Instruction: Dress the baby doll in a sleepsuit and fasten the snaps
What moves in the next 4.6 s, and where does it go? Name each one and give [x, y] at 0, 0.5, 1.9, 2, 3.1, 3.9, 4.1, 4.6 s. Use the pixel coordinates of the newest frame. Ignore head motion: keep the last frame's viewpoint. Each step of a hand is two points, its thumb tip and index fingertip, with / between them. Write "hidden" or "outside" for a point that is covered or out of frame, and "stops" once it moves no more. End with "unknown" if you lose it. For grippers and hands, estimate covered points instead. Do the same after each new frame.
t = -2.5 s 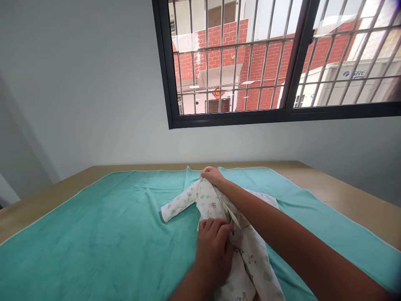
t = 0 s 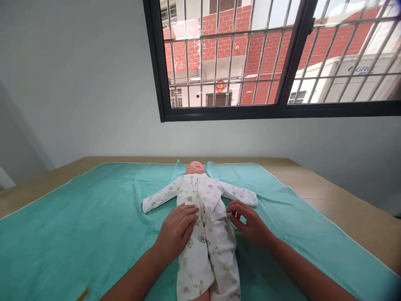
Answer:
white patterned baby sleepsuit: [205, 223] [201, 229] [206, 222] [206, 221] [203, 218] [201, 216] stops
left hand: [192, 223]/[199, 220] [189, 218]/[197, 213] [205, 200]/[199, 198] [204, 200]/[199, 200] [193, 197]/[192, 200] [193, 204]/[192, 204] [191, 204]/[192, 204] [192, 195]/[193, 197]
right hand: [230, 216]/[226, 217] [209, 213]/[210, 218] [205, 197]/[207, 202] [205, 197]/[206, 201] [199, 190]/[203, 196] [198, 192]/[201, 197] [197, 193]/[200, 198] [194, 186]/[197, 192]

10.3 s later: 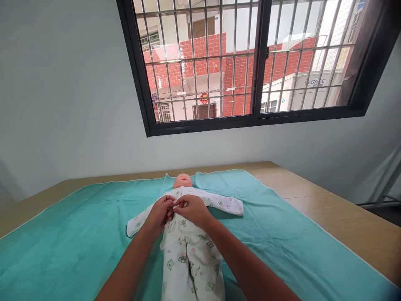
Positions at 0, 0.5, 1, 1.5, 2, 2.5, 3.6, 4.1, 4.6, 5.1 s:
right hand: [176, 210]/[175, 207] [177, 208]/[174, 210] [178, 207]/[176, 212] [178, 211]/[177, 210] [177, 213]/[177, 213] [177, 212]/[179, 210] [178, 211]/[179, 212] [181, 215]/[181, 210] [181, 212]/[181, 211] [184, 212]/[181, 211]

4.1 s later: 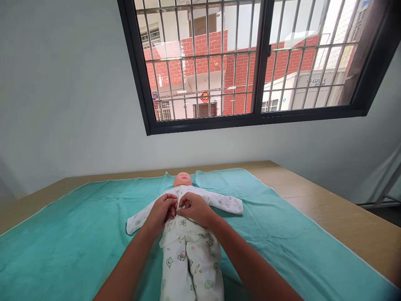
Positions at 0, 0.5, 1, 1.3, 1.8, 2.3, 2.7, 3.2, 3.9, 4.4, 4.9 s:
white patterned baby sleepsuit: [188, 234] [188, 234] [188, 235] [188, 235] [188, 235] [188, 235] [189, 235] [188, 231] [186, 226] stops
left hand: [178, 201]/[177, 200] [178, 201]/[177, 200] [178, 201]/[178, 200] [178, 201]/[177, 200] [178, 201]/[177, 199] [179, 201]/[177, 200] [177, 197]/[178, 192] [184, 188]/[186, 189] [178, 190]/[181, 189] [177, 191]/[179, 191] [181, 187]/[181, 189]
right hand: [180, 213]/[181, 207] [181, 210]/[181, 209] [184, 209]/[181, 209] [183, 208]/[181, 208] [182, 205]/[181, 207] [182, 204]/[181, 206] [179, 207]/[180, 209] [188, 197]/[187, 197] [179, 189]/[183, 192] [180, 189]/[182, 191] [184, 182]/[184, 187]

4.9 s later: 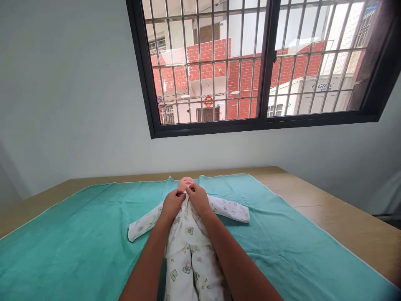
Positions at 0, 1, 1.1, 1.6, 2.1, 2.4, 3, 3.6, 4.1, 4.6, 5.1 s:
left hand: [186, 193]/[185, 195] [179, 187]/[179, 188] [180, 187]/[179, 188] [184, 186]/[181, 187] [187, 189]/[184, 189] stops

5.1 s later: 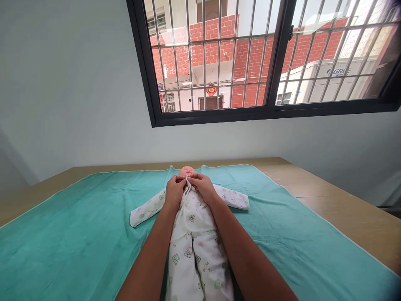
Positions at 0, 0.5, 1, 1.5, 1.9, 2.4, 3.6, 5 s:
left hand: [188, 180]/[186, 179] [189, 182]/[192, 179] [189, 182]/[194, 175] [189, 182]/[192, 175] [188, 183]/[191, 177] [187, 183]/[187, 181] stops

